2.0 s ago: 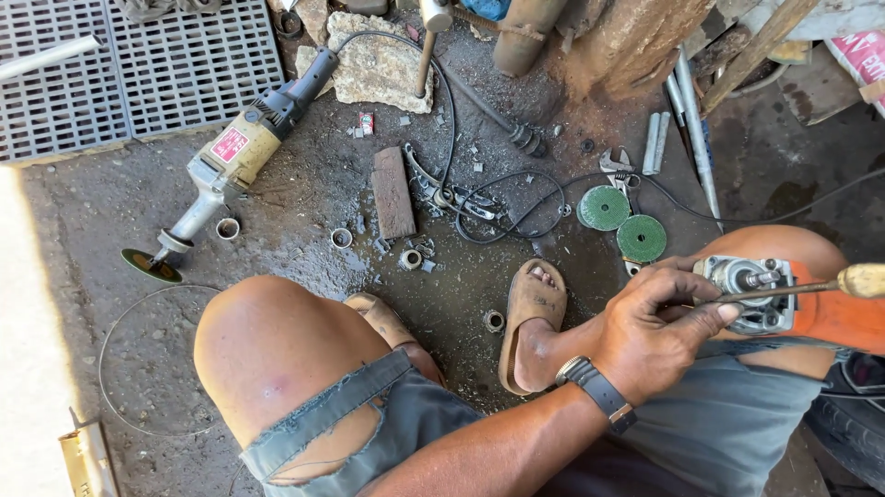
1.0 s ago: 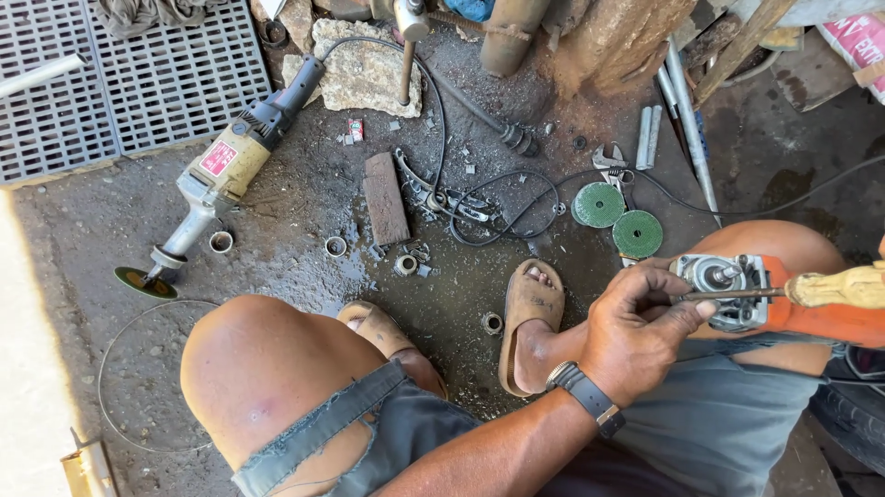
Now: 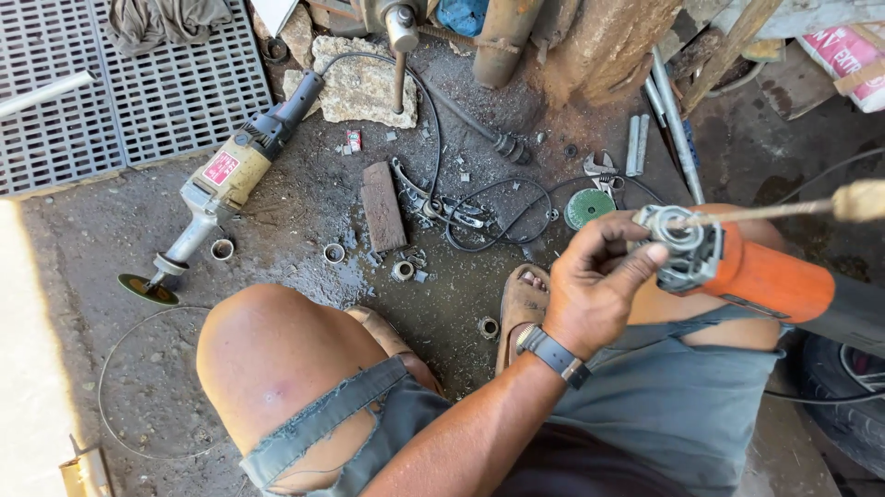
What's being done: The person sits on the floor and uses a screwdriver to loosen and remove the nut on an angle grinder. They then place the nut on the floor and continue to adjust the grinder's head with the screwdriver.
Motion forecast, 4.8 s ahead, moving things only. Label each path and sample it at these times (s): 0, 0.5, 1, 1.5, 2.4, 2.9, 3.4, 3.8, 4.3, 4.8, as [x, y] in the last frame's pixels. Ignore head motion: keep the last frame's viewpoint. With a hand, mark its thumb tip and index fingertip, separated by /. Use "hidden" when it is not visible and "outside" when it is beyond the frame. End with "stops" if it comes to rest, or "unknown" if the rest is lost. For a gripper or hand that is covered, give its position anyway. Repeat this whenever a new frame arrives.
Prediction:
orange angle grinder: [767, 277] [726, 275] [724, 272] [715, 280] [725, 291] [722, 290] [726, 287] [727, 291] [721, 280] [722, 301]
screwdriver with cream handle: [835, 204] [743, 164] [729, 183] [724, 185] [759, 248] [775, 278] [758, 336] [757, 340] [740, 318] [715, 285]
left hand: [660, 256]/[645, 238] [611, 238]/[611, 217] [609, 236]/[599, 232] [651, 268]/[609, 189] [677, 278]/[632, 209] [678, 278]/[633, 210] [687, 268]/[642, 221] [686, 270]/[642, 223] [690, 266]/[644, 227] [679, 257]/[636, 229]
right hand: [653, 266]/[639, 239] [852, 164]/[821, 178] [820, 173]/[815, 179] [828, 175]/[839, 186] unknown

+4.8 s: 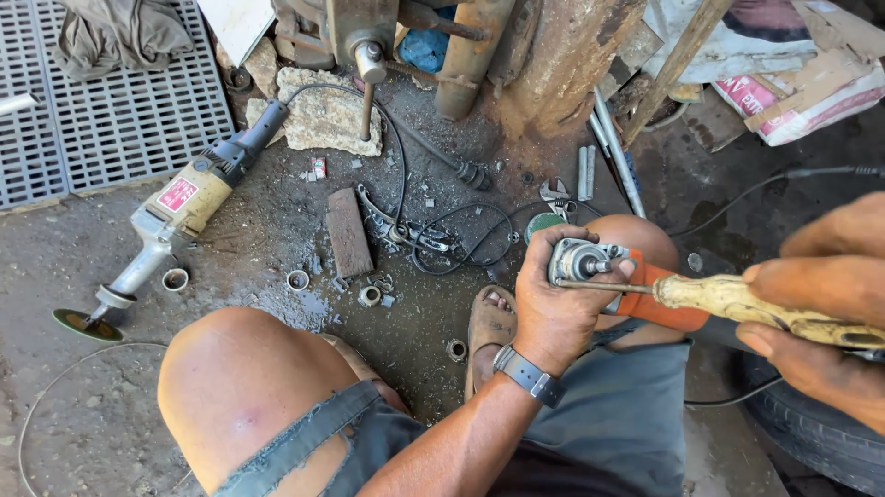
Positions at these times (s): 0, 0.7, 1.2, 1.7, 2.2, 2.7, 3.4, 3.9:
orange angle grinder: [666, 304] [664, 305] [669, 300] [655, 299] [665, 295] [679, 294] [677, 283] [676, 285]
screwdriver with cream handle: [660, 290] [671, 292] [667, 274] [649, 271] [677, 196] [680, 225] stops
left hand: [627, 266]/[589, 242] [638, 269]/[594, 243] [631, 274]/[585, 241] [627, 269]/[580, 238] [617, 266]/[576, 238] [586, 282]/[572, 254] [585, 261]/[574, 260] [571, 266]/[572, 264]
right hand: [764, 346]/[747, 274] [772, 345]/[741, 284] [751, 289]/[729, 266] [671, 304]/[692, 219] [734, 223]/[721, 169] [694, 251]/[705, 229] [701, 248]/[714, 229] [700, 245]/[711, 230]

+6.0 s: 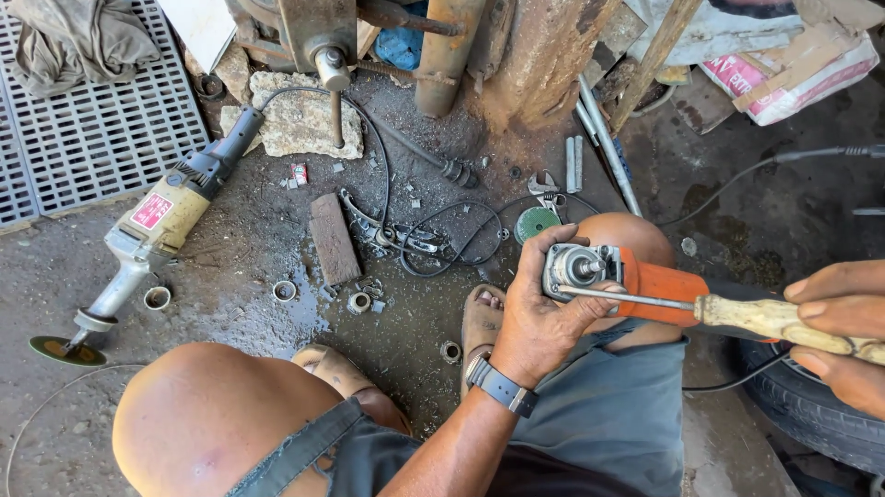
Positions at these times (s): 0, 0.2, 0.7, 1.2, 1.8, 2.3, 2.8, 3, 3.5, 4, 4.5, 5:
orange angle grinder: [666, 290] [665, 292] [660, 293] [653, 298] [665, 297] [660, 302] [653, 301] [627, 306] [655, 292] [666, 289] [662, 284] [660, 284]
screwdriver with cream handle: [701, 308] [695, 308] [656, 301] [628, 277] [633, 260] [614, 264] [622, 268] [586, 275] [667, 228] stops
left hand: [616, 297]/[575, 232] [614, 297]/[574, 234] [610, 294]/[575, 241] [610, 286]/[570, 238] [611, 282]/[572, 237] [610, 281]/[572, 237] [611, 282]/[572, 238] [610, 284]/[572, 238] [591, 302]/[562, 231] [567, 284]/[570, 275] [567, 280]/[564, 269] [573, 276]/[556, 274]
right hand: [805, 359]/[807, 316] [802, 358]/[801, 316] [725, 358]/[721, 293] [669, 302]/[686, 230] [694, 211]/[710, 212] [688, 238]/[677, 224] [608, 268]/[692, 239] [632, 242]/[644, 224] [664, 247]/[675, 220] [673, 248]/[685, 223] stops

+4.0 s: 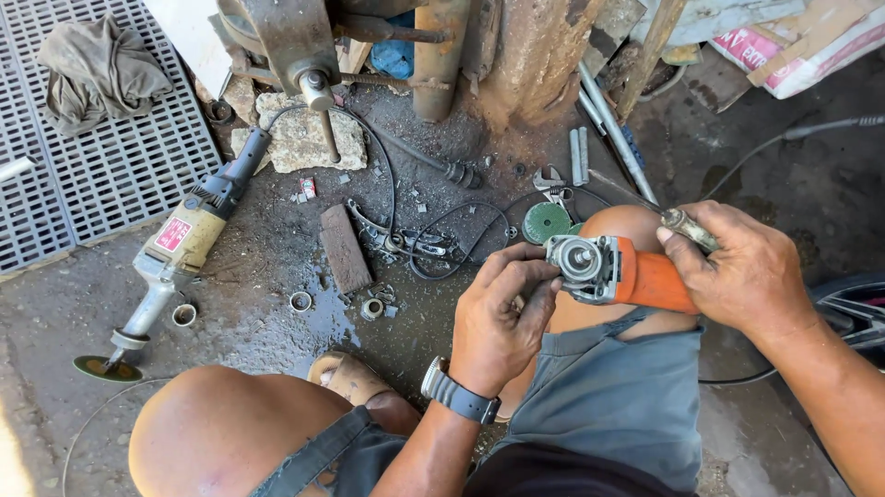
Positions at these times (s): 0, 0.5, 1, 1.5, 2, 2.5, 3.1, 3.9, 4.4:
orange angle grinder: [661, 280] [656, 276] [656, 276] [659, 274] [661, 276] [666, 278] [676, 291] [636, 318] [669, 299]
screwdriver with cream handle: [671, 218] [667, 214] [669, 215] [680, 213] [679, 222] [688, 229] [701, 242] [602, 267] [593, 195]
left hand: [555, 282]/[556, 273] [554, 278]/[551, 268] [561, 273]/[544, 273] [564, 269]/[549, 267] [565, 274]/[548, 273] [572, 279]/[558, 263] [531, 253]/[532, 255] [584, 272]/[580, 270] [577, 278]/[580, 291]
right hand: [671, 237]/[682, 211] [669, 234]/[678, 210] [669, 235]/[685, 213] [674, 236]/[687, 211] [676, 246]/[686, 214] [684, 255]/[697, 224] [694, 254]/[700, 233] [598, 277]/[583, 242] [586, 207]/[604, 204]

